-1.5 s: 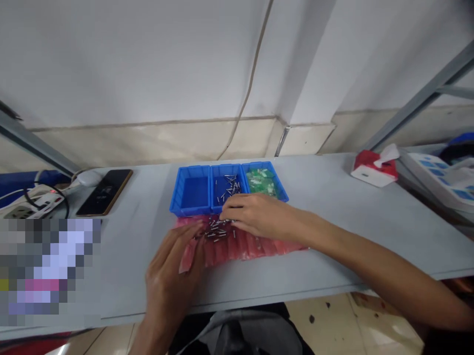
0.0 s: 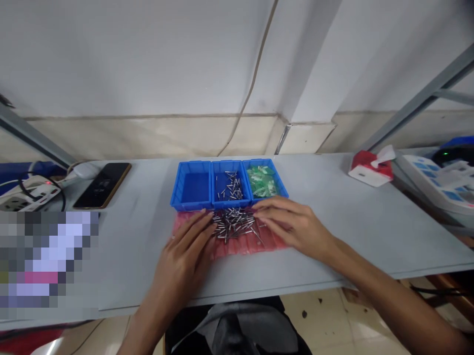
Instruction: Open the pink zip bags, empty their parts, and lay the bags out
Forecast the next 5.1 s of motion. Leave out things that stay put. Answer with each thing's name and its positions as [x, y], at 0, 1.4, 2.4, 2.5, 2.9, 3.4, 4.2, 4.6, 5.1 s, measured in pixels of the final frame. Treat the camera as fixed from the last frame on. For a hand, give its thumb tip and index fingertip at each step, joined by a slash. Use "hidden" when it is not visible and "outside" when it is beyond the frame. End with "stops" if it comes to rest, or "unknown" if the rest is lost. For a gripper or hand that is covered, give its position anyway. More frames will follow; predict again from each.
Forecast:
left hand: [213, 243]/[221, 227] [189, 198]/[199, 187] [212, 204]/[215, 194] [214, 204]/[215, 195] [214, 203]/[216, 194] [215, 202]/[217, 192] [217, 206]/[221, 195] stops
right hand: [265, 218]/[252, 216] [233, 189]/[227, 191] [231, 183]/[218, 185] [231, 184]/[220, 189] [230, 190]/[222, 197] [221, 197]/[226, 208] [236, 211]/[238, 210] [225, 213]/[238, 201] [219, 191]/[237, 198]

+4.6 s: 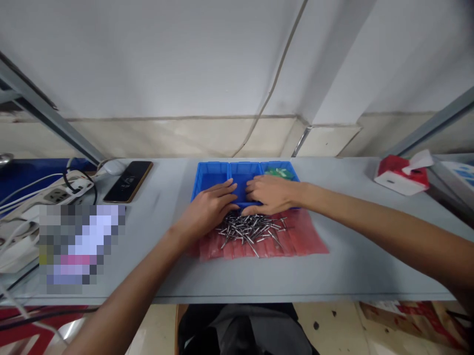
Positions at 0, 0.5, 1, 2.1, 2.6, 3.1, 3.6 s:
bunch of green plastic bags: [280, 175] [280, 175] [280, 175] [280, 175] [280, 175] [282, 185] [262, 198]
left hand: [237, 207]/[241, 200] [239, 207]/[242, 199] [237, 206]/[241, 194] [239, 207]/[242, 188] [239, 209]/[243, 195] [238, 209]/[243, 199] [235, 217]/[228, 187]
right hand: [244, 216]/[255, 204] [239, 193]/[255, 201] [243, 208]/[246, 205] [254, 197]/[241, 203] [254, 176]/[242, 178] [286, 187]/[272, 179] [264, 200]/[252, 188]

